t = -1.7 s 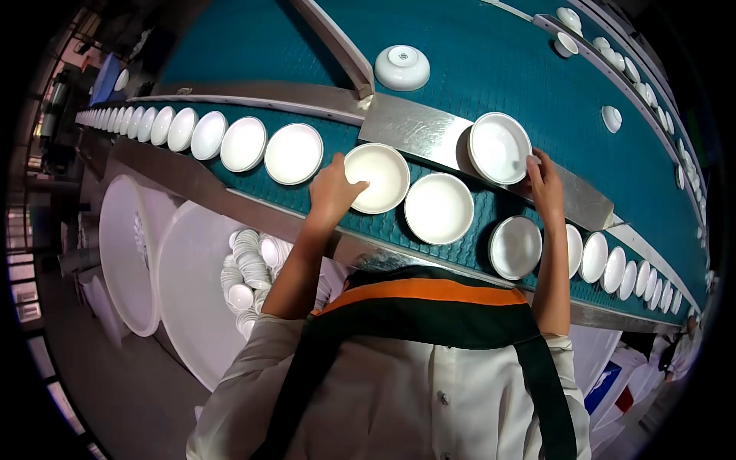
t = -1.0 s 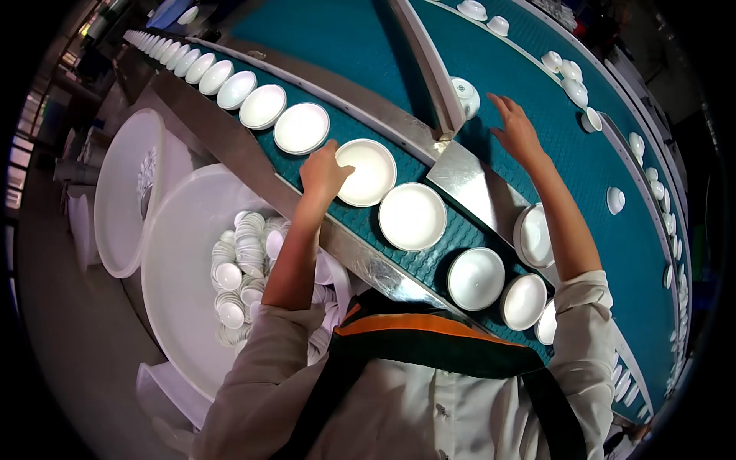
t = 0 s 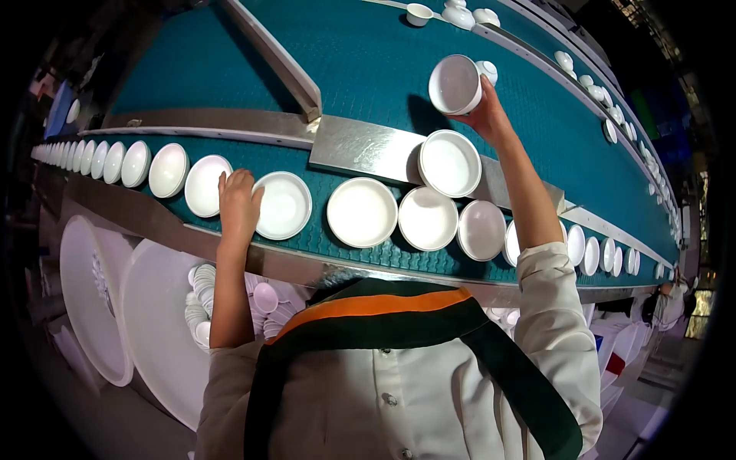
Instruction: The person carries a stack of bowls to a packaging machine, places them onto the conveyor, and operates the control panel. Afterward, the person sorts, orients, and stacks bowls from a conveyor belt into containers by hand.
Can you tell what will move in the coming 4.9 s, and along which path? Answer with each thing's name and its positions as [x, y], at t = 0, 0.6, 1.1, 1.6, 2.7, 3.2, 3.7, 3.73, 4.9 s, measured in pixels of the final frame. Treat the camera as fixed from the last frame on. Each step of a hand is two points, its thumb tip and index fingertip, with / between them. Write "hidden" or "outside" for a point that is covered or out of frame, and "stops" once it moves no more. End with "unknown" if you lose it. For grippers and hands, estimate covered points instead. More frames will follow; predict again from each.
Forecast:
white bowl: [455, 84] [439, 154] [439, 154] [439, 154] [439, 154] [444, 157] [515, 192] [525, 197] [559, 224]
short stack of white bowls: [450, 163] [450, 163] [450, 163] [450, 163] [450, 163] [450, 162] [519, 196] [529, 202] [564, 229]
left hand: [262, 188]/[253, 180] [349, 194]/[351, 177] [358, 197]/[363, 174] [385, 206]/[387, 177] [437, 232]/[444, 213] [447, 148]/[428, 130] [525, 195]/[519, 183] [535, 201]/[529, 188] [579, 220]/[572, 214]
right hand: [480, 78]/[462, 76] [490, 176]/[493, 157] [485, 261]/[493, 254] [500, 264]/[508, 255] [527, 260]/[536, 251] [526, 255]/[530, 256] [537, 300]/[542, 293] [537, 302]/[543, 295] [545, 356]/[548, 351]

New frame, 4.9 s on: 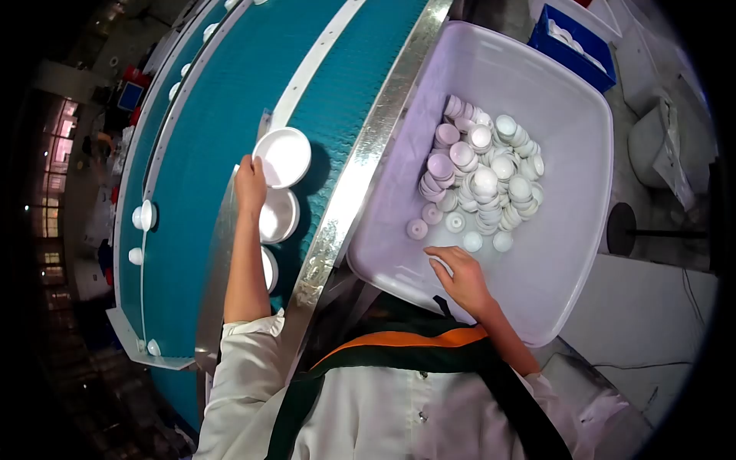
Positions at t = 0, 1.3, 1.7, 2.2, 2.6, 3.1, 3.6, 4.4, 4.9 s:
white bowl: [282, 158] [485, 194] [482, 193] [473, 201] [483, 194] [521, 177] [236, 390] hidden hidden
short stack of white bowls: [282, 159] [486, 198] [482, 192] [475, 202] [484, 196] [517, 165] [221, 352] hidden hidden
tall stack of white bowls: hidden [493, 211] [491, 209] [492, 214] [505, 202] [578, 140] [312, 187] [237, 380] [237, 451]
small stack of white bowls: hidden hidden hidden hidden hidden hidden hidden [205, 364] outside
left hand: [253, 158]/[251, 164] [483, 189]/[479, 196] [484, 198]/[479, 198] [467, 197]/[469, 197] [477, 193]/[479, 194] [519, 142]/[521, 134] [286, 329]/[272, 262] [214, 384]/[207, 363] outside
right hand: [433, 264]/[430, 252] [500, 225]/[487, 227] [496, 225]/[483, 228] [490, 231]/[483, 227] [517, 215]/[511, 211] unknown

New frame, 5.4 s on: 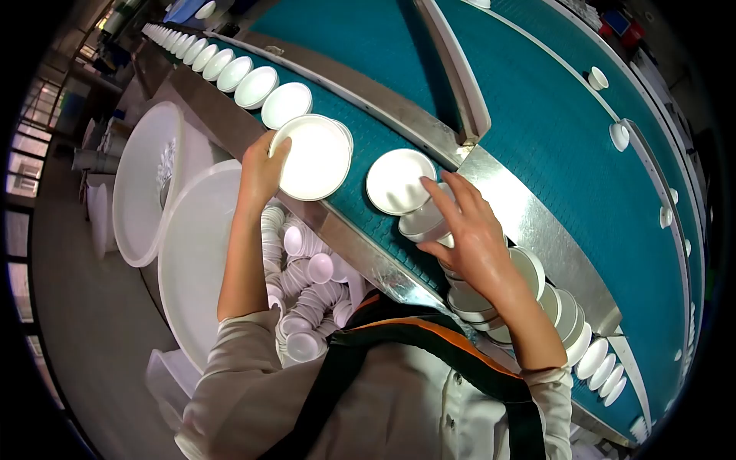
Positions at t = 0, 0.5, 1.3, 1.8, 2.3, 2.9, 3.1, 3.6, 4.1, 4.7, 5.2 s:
tall stack of white bowls: [495, 287] [455, 263] [405, 211] [405, 211] [405, 211] [405, 211] [405, 211] [405, 211] [405, 211] [405, 211] hidden
small stack of white bowls: [312, 156] [317, 128] [340, 123] [333, 126] [301, 104] [249, 79] [260, 75] [309, 53] [408, 225] [468, 203] [504, 215]
nested white bowls: hidden [406, 183] [461, 167] [502, 124] [590, 263] hidden hidden hidden [585, 267] stops
nested white bowls: hidden hidden hidden hidden [328, 152] [306, 87] [447, 111] [556, 217] stops
loose stack of white bowls: hidden hidden hidden hidden hidden [299, 138] [299, 138] [299, 138] [299, 138] [245, 64] [318, 36]
left hand: [288, 141]/[288, 140] [294, 122]/[300, 127] [320, 125]/[334, 124] [307, 123]/[308, 122] [282, 110]/[283, 105] [231, 87]/[231, 84] [244, 79]/[243, 77] [290, 50]/[294, 39] [362, 75]/[364, 64] [247, 53]/[240, 54] [290, 72]/[287, 47]
right hand: [434, 243]/[437, 184] [424, 220]/[426, 207] [443, 176]/[455, 136] [496, 154]/[511, 138] [568, 290]/[577, 270] [326, 116]/[325, 90] [445, 158]/[454, 125] [494, 137]/[499, 98] [407, 181]/[400, 186] [467, 171]/[457, 173] [508, 194]/[496, 185]

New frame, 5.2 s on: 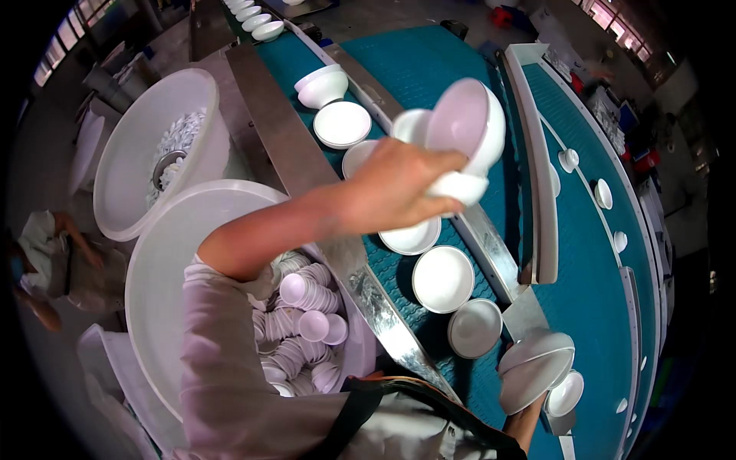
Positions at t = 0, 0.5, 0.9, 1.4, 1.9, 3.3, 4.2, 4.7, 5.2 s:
small stack of white bowls: [535, 368] [544, 443] [547, 437] [505, 414] [443, 290] [457, 299] hidden hidden hidden
nested white bowls: [565, 393] [565, 393] [565, 393] [565, 393] [565, 393] [565, 393] [565, 393] [574, 365] outside
nested white bowls: [556, 358] [556, 358] [556, 358] [556, 358] [556, 358] [557, 353] [508, 382] hidden hidden
loose stack of white bowls: [458, 138] [514, 373] [512, 342] [454, 276] [413, 211] [445, 254] [445, 295] hidden hidden
left hand: [452, 209]/[456, 168] [487, 418]/[510, 404] [509, 405]/[526, 395] [460, 341]/[474, 333] [413, 270]/[421, 258] [483, 263]/[487, 253] [475, 312]/[494, 299] [417, 430]/[418, 420] [332, 452]/[353, 443]
right hand: [544, 355]/[535, 340] [556, 446]/[561, 423] [554, 441]/[553, 433] [520, 413]/[522, 401] [468, 282]/[466, 276] [565, 348]/[569, 340] [551, 384]/[565, 374] [581, 364]/[586, 349] [357, 459]/[348, 451]

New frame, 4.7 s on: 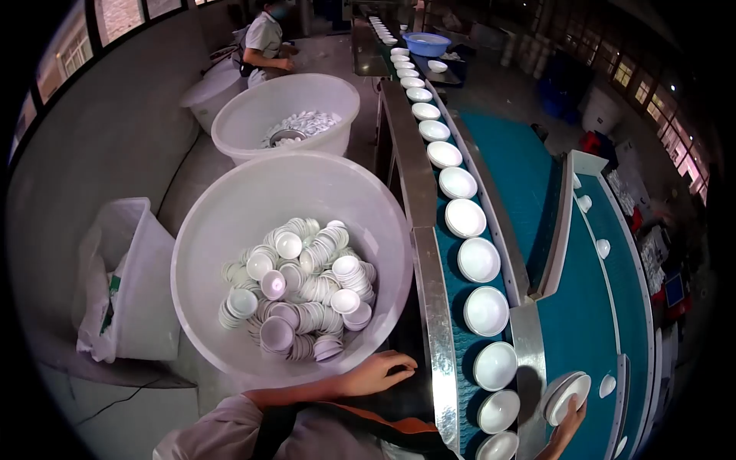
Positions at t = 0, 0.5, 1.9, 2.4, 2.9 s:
nested white bowls: [567, 398] [317, 393] [354, 415] [358, 415] [362, 414]
left hand: [410, 375]/[415, 366] [304, 365]/[329, 372] [345, 393]/[359, 399] [351, 392]/[366, 398] [358, 396]/[370, 400]
right hand: [575, 395]/[580, 387] [330, 381]/[328, 363] [366, 404]/[369, 389] [370, 405]/[373, 391] [377, 406]/[379, 392]

